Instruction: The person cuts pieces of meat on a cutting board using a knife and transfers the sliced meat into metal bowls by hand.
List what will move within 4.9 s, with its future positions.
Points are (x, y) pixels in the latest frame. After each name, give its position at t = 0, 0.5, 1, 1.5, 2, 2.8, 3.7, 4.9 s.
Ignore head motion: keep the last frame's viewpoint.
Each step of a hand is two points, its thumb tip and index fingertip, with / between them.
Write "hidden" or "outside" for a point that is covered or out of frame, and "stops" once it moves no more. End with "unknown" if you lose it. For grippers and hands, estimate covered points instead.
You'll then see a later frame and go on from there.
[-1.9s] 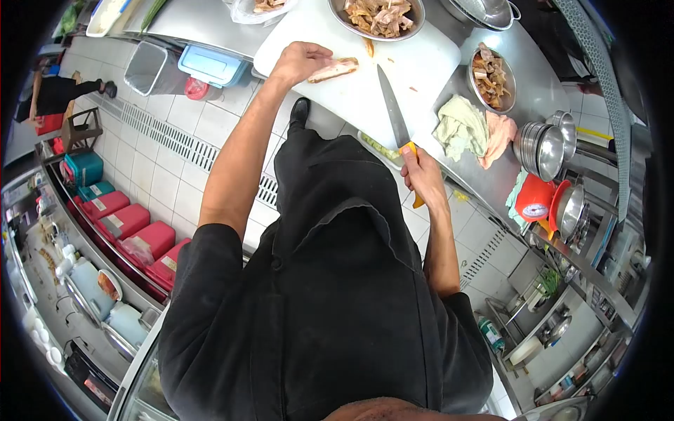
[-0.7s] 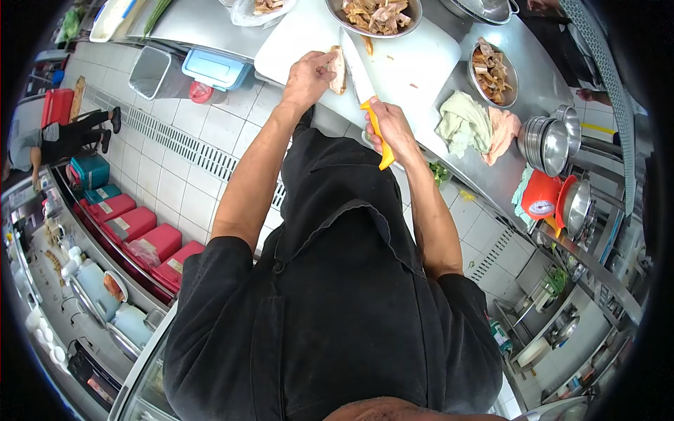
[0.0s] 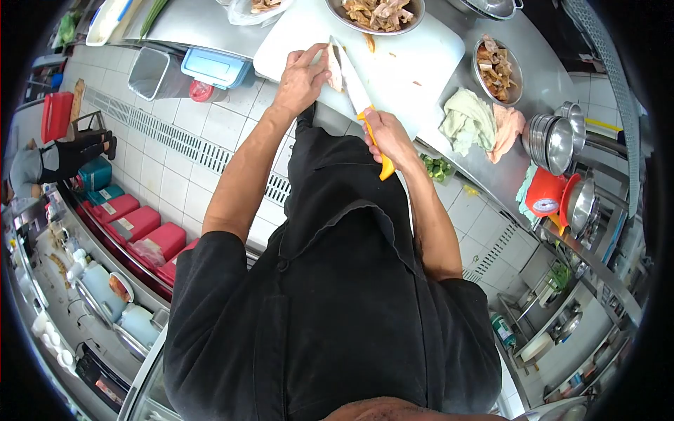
knife with yellow handle: (362, 107) (352, 108) (398, 118) (378, 128) (350, 91) (346, 89) (374, 101) (365, 118)
long pale piece of cooked meat: (334, 67) (336, 66) (330, 66) (326, 65) (326, 69) (324, 68) (331, 66) (338, 51)
left hand: (327, 75)/(329, 59) (325, 75)/(333, 53) (326, 66)/(326, 44) (310, 71)/(311, 61) (320, 62)/(320, 57) (316, 63)/(317, 59) (328, 68)/(317, 55) (345, 64)/(329, 46)
right hand: (368, 110)/(366, 132) (354, 113)/(359, 130) (398, 129)/(410, 139) (380, 146)/(389, 145) (359, 106)/(362, 106) (356, 102)/(359, 102) (374, 97)/(379, 110) (365, 110)/(369, 123)

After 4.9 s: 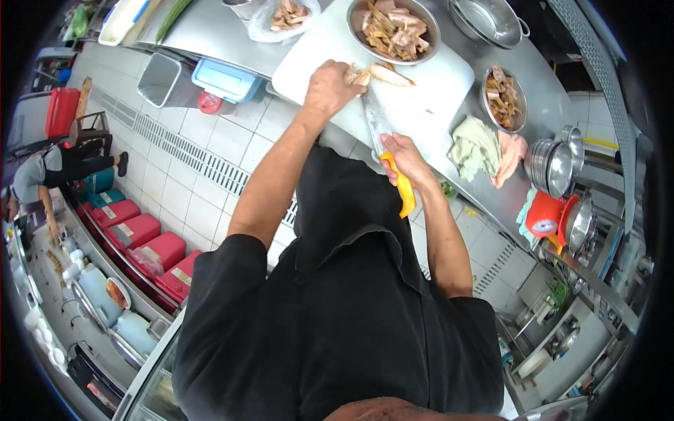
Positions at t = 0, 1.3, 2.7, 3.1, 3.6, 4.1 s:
knife with yellow handle: (381, 144) (410, 148) (414, 159) (509, 184) (478, 206) (456, 190)
pale meat strip with brown edge: (391, 76) (379, 91) (412, 96) (520, 103) hidden hidden
left hand: (363, 90)/(349, 71) (369, 95)/(361, 86) (412, 107)/(413, 92) (520, 105)/(519, 92) (371, 16)/(379, 14) (363, 21)/(361, 12)
right hand: (381, 137)/(384, 149) (412, 162)/(418, 169) (419, 159)/(411, 168) (511, 182)/(500, 189) (481, 210)/(472, 216) (461, 193)/(451, 201)

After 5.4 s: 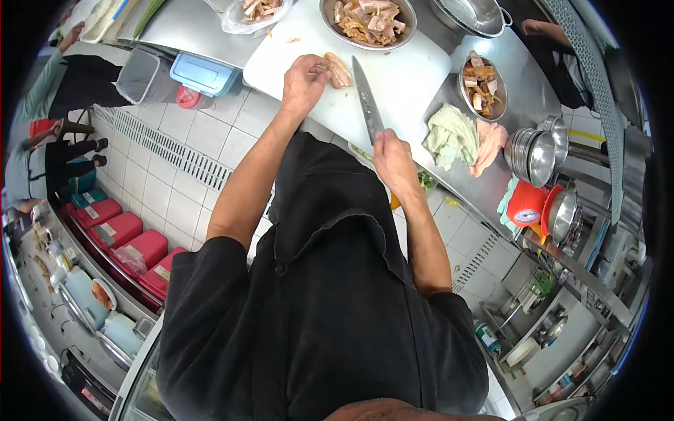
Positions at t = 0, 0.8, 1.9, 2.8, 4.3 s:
knife with yellow handle: (375, 128) (364, 104) hidden hidden (384, 125)
tan chunk of cooked meat: (337, 71) (343, 75) hidden hidden (357, 70)
left hand: (328, 74)/(325, 63) (339, 65)/(340, 64) (334, 70)/(336, 66) (322, 74)/(323, 71) (359, 72)/(357, 67)
right hand: (379, 133)/(383, 143) (366, 117)/(371, 120) (372, 126)/(373, 124) (364, 120)/(366, 119) (388, 127)/(387, 138)

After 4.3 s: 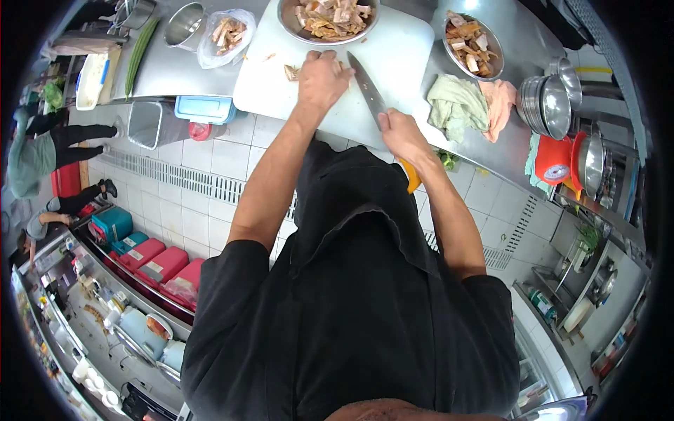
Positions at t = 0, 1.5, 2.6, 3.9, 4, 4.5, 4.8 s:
knife with yellow handle: (379, 114) (351, 134) (447, 120) (336, 130) (334, 124) (327, 114) (321, 119)
tan chunk of cooked meat: (337, 67) (337, 83) hidden hidden hidden hidden hidden
left hand: (339, 68)/(336, 64) (342, 94)/(342, 71) outside (295, 96)/(298, 87) (296, 93)/(299, 87) stops
right hand: (383, 116)/(387, 126) (353, 140)/(350, 152) (445, 135)/(438, 145) (340, 146)/(346, 147) (338, 139)/(344, 140) (335, 130)/(338, 129) (329, 134)/(333, 135)

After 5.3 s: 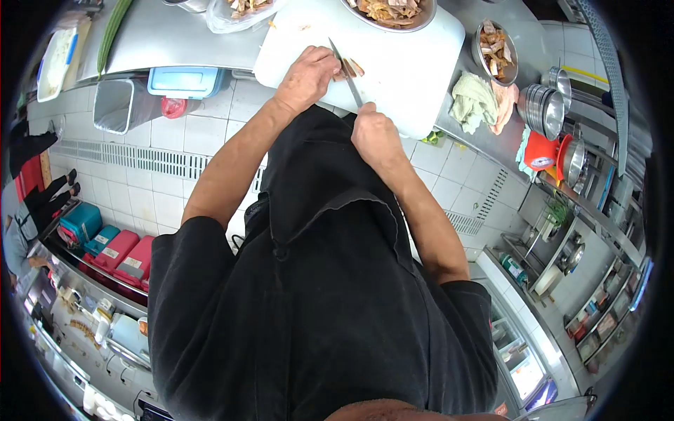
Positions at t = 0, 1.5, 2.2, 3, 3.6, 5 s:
knife with yellow handle: (359, 102) (366, 109) (423, 139) (433, 153) (427, 140) (414, 143)
small brown piece of meat: (347, 69) (334, 53) hidden hidden hidden hidden
broad slab of meat with browned skin: hidden hidden hidden hidden outside (377, 30)
left hand: (332, 70)/(336, 68) (338, 67)/(342, 37) outside outside outside (357, 41)/(378, 37)
right hand: (368, 120)/(370, 121) (365, 103)/(366, 121) (425, 138)/(423, 156) (435, 153)/(429, 167) (429, 138)/(423, 153) (418, 143)/(411, 157)

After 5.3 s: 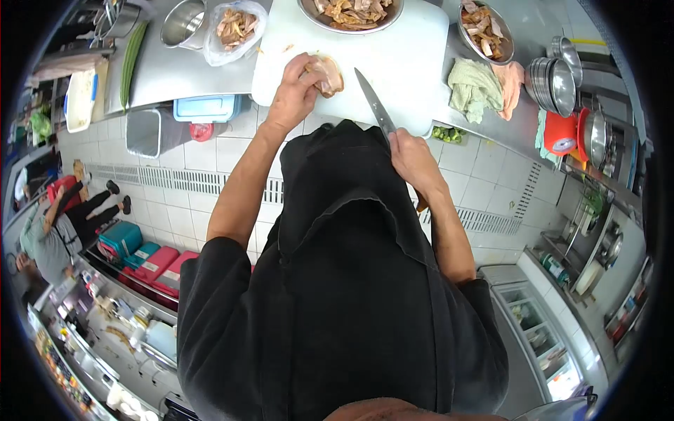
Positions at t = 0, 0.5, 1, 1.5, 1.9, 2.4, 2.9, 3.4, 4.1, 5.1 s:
knife with yellow handle: (389, 132) (363, 117) (351, 107) (369, 92) (387, 167) (377, 107) (351, 116) (350, 107) (356, 106) (358, 107)
broad slab of meat with browned skin: (325, 75) (321, 79) (324, 75) (322, 88) (347, 55) (311, 74) (322, 88) (321, 91) (335, 86) (325, 87)
browned strip of meat: hidden hidden hidden (341, 67) (350, 63) (361, 60) (369, 52) stops
left hand: (312, 87)/(325, 79) (310, 72)/(309, 68) (311, 70)/(311, 67) (308, 71)/(308, 63) (349, 65)/(335, 61) (319, 77)/(300, 63) (318, 83)/(318, 78) (315, 87)/(317, 80) (326, 90)/(332, 79) (317, 74)/(316, 69)
right hand: (391, 134)/(399, 142) (368, 128)/(377, 131) (363, 123)/(367, 123) (374, 105)/(382, 108) (398, 179)/(404, 180) (382, 111)/(384, 115) (356, 130)/(360, 129) (355, 115)/(359, 114) (359, 120)/(363, 117) (366, 123)/(369, 119)

